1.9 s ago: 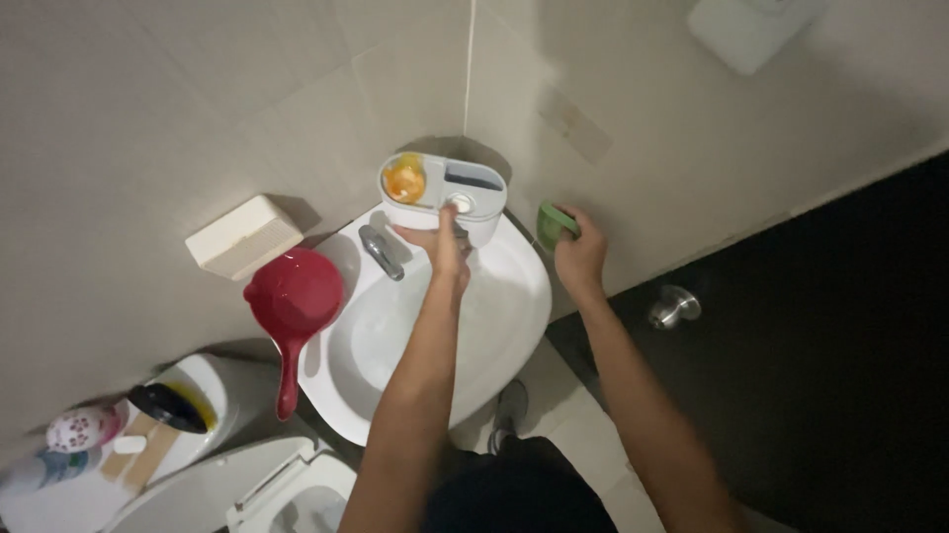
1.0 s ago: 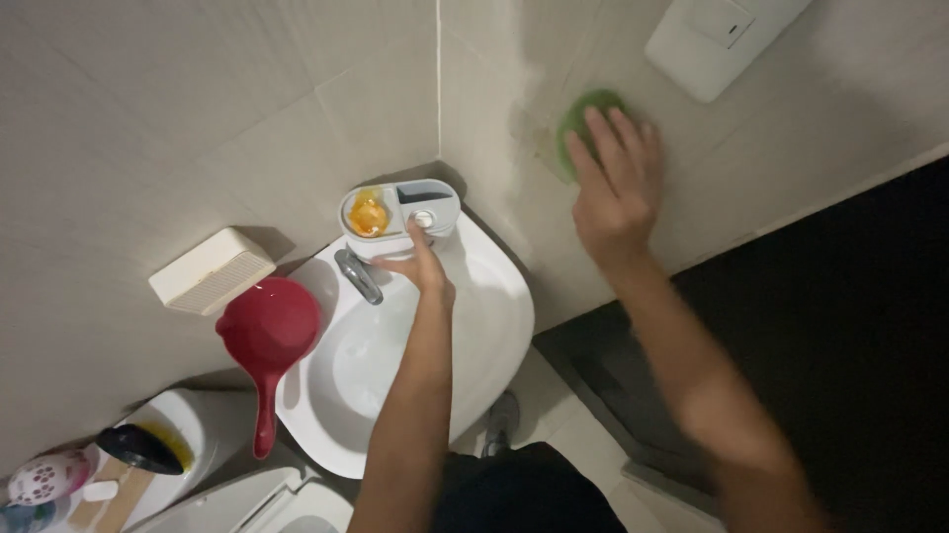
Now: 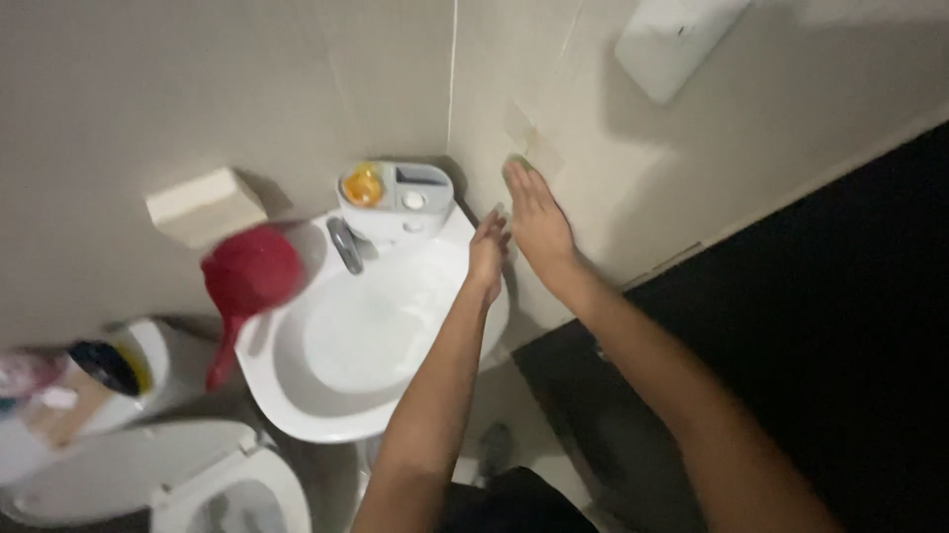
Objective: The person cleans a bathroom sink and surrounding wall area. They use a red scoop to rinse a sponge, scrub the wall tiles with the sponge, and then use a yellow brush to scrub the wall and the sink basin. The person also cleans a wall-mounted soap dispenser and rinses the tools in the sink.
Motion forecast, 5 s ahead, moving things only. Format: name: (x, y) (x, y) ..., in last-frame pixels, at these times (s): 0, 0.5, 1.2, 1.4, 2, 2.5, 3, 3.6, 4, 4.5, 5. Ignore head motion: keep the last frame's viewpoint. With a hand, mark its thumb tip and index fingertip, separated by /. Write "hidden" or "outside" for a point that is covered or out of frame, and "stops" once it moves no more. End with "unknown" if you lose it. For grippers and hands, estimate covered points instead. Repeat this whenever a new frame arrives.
round green sponge: (519, 172) (520, 169) (587, 156) (566, 256) (591, 253) (709, 89) (765, 22) (576, 156) (589, 202) (535, 97) (557, 137)
left hand: (496, 227)/(499, 212) (509, 246)/(508, 229) (530, 228)/(527, 200) (527, 230)/(521, 206) (555, 213)/(546, 181) (624, 197)/(608, 143) (604, 184)/(609, 128) (521, 220)/(519, 181) (517, 224)/(512, 191) (502, 225)/(498, 191) (510, 216)/(507, 181)
right hand: (521, 221)/(518, 180) (525, 204)/(513, 165) (588, 184)/(582, 145) (569, 276)/(560, 248) (599, 273)/(591, 249) (693, 135)/(714, 83) (764, 53)/(772, 5) (575, 191)/(569, 150) (593, 239)/(586, 198) (527, 134)/(521, 94) (543, 175)/(549, 128)

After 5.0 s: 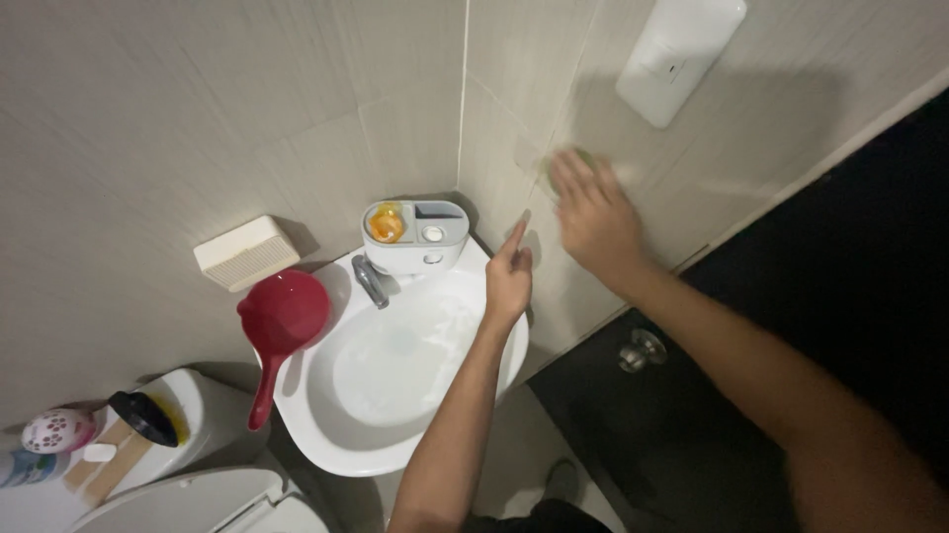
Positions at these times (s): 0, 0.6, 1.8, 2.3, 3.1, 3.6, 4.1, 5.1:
round green sponge: (568, 173) (595, 183) (476, 39) hidden hidden outside (569, 5) (475, 35)
left hand: (526, 248)/(521, 216) (561, 222)/(530, 189) (419, 84)/outside (362, 32)/outside (352, 30)/outside (344, 46)/outside (392, 38)/outside (410, 187)/(411, 103)
right hand: (557, 208)/(560, 165) (584, 235)/(587, 174) (471, 85)/(463, 33) outside outside outside (586, 45)/outside (470, 67)/(466, 24)

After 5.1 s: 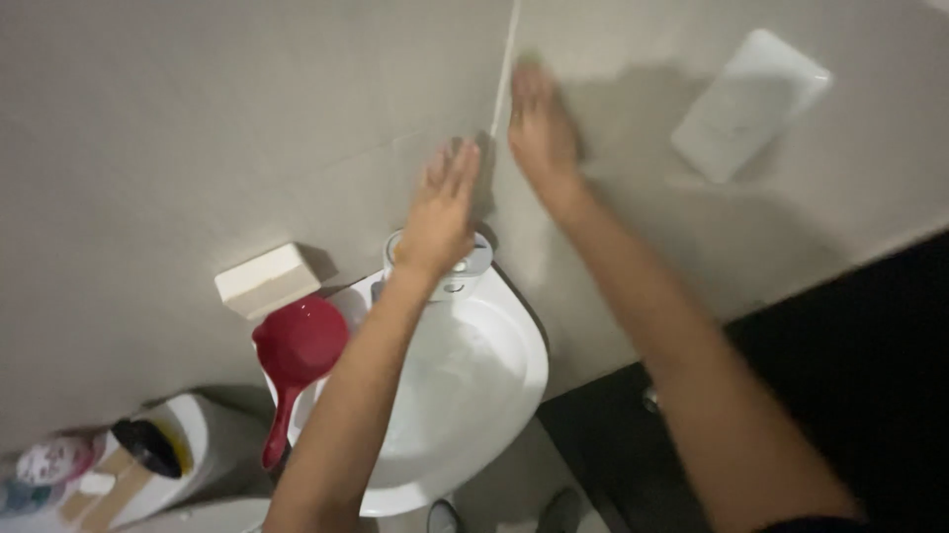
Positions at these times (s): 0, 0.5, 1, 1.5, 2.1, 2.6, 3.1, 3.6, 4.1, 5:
round green sponge: (529, 77) (577, 279) (550, 264) (442, 318) (302, 362) (314, 361) (325, 360) (337, 359) stops
black scrub brush with yellow bristles: (151, 446) (151, 446) (151, 446) (151, 446) (151, 446) (164, 469) (199, 432) (446, 414) (462, 418) (667, 317)
left hand: (463, 230)/(473, 150) (470, 251)/(489, 202) (469, 306)/(467, 257) (371, 350)/(366, 334) (224, 437)/(221, 432) (188, 472)/(158, 483) (210, 439)/(199, 415) (391, 453)/(389, 429) (441, 447)/(432, 424) (549, 294)/(543, 247)
right hand: (526, 110)/(526, 70) (580, 299)/(566, 273) (544, 287)/(533, 264) (430, 329)/(404, 319) (281, 372)/(256, 382) (236, 401)/(220, 405) (215, 428)/(170, 414) (453, 416)/(448, 406) (470, 415)/(462, 410) (644, 343)/(636, 300)

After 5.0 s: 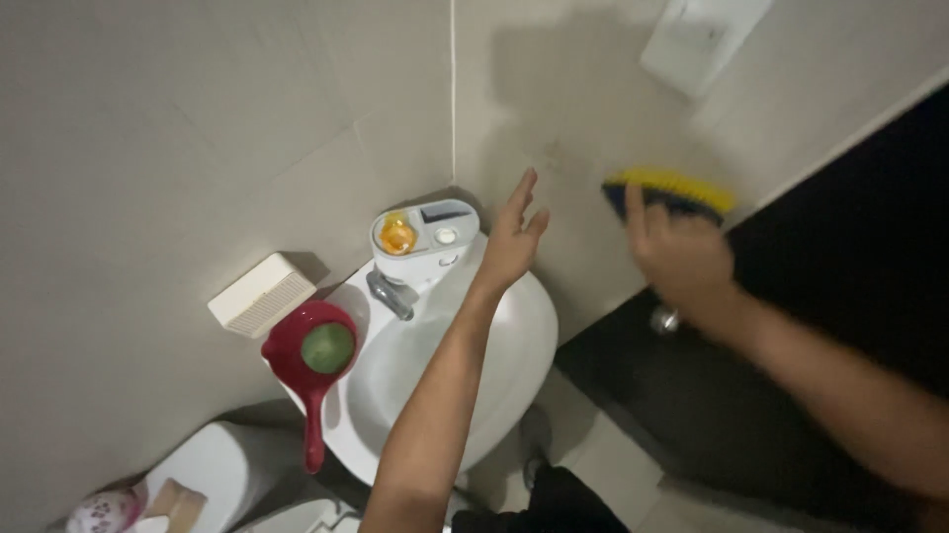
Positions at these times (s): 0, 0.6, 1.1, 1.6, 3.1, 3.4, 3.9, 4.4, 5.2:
black scrub brush with yellow bristles: (667, 198) (668, 143) (688, 95) (638, 168) (629, 3) (566, 106) (557, 35) outside (508, 53)
left hand: (546, 213)/(529, 169) (563, 238)/(545, 200) (609, 225)/(582, 204) (600, 213)/(614, 205) outside/(603, 29) (551, 92)/(549, 108) (539, 16)/(532, 25) outside (493, 31)/(489, 52)
right hand: (651, 230)/(635, 189) (642, 175)/(643, 127) (660, 124)/(664, 112) (619, 194)/(612, 164) (674, 85)/(656, 57) (641, 95)/(636, 46) (639, 120)/(630, 56) (619, 133)/(625, 60) (614, 133)/(618, 70)

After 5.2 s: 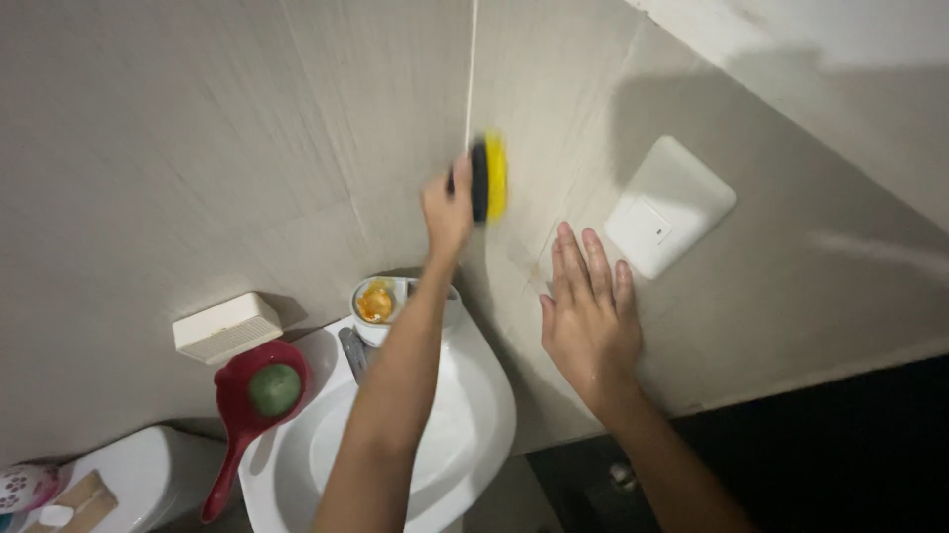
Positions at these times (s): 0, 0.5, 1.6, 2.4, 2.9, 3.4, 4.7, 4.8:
black scrub brush with yellow bristles: (486, 179) (502, 104) (496, 149) (526, 243) (545, 258) (544, 296) (571, 322) (565, 302)
left hand: (465, 164)/(466, 174) (475, 82)/(477, 106) (472, 136)/(476, 162) (513, 237)/(510, 233) (534, 251)/(527, 249) (527, 286)/(524, 300) (535, 298)/(565, 318) (519, 285)/(551, 304)
right hand: (546, 301)/(562, 244) (547, 298)/(555, 246) (557, 299)/(559, 261) (602, 325)/(575, 297) (597, 340)/(574, 313) (601, 351)/(580, 327) (611, 394)/(594, 383) (611, 396)/(593, 381)

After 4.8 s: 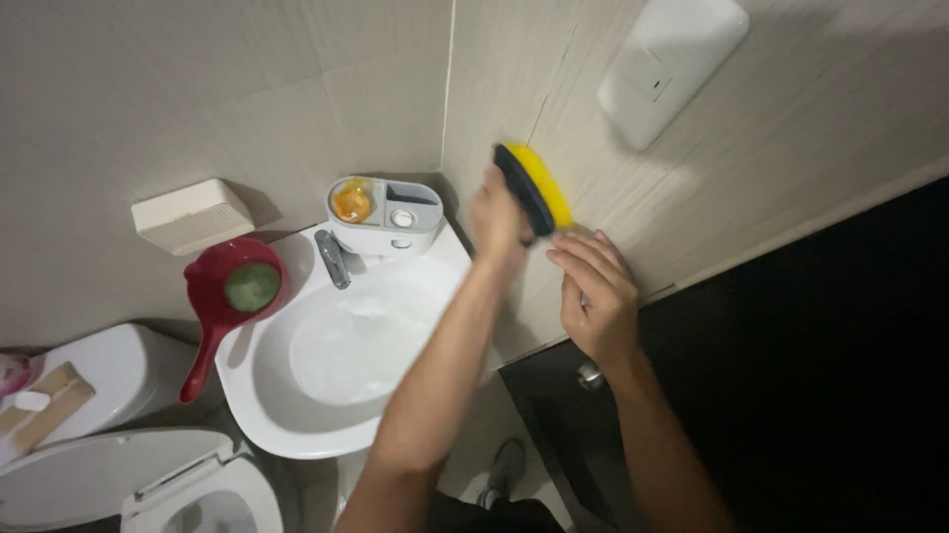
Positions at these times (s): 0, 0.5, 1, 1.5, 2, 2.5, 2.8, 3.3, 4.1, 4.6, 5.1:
black scrub brush with yellow bristles: (532, 188) (536, 199) (543, 230) (507, 196) (510, 210) (497, 226) (541, 306) (559, 309) (583, 238) (572, 263) (540, 317)
left hand: (487, 168)/(518, 190) (493, 178)/(520, 198) (515, 215)/(542, 228) (472, 180)/(482, 210) (476, 194)/(501, 202) (469, 209)/(485, 220) (515, 292)/(523, 298) (529, 289)/(551, 306) (562, 217)/(571, 237) (562, 252)/(564, 265) (536, 310)/(528, 320)
right hand: (569, 268)/(552, 252) (570, 267)/(554, 254) (568, 263)/(554, 242) (567, 267)/(550, 257) (552, 276)/(540, 261) (555, 285)/(542, 273) (573, 286)/(553, 255) (596, 296)/(571, 263) (627, 301)/(652, 270) (637, 309)/(648, 291) (654, 318)/(655, 300)

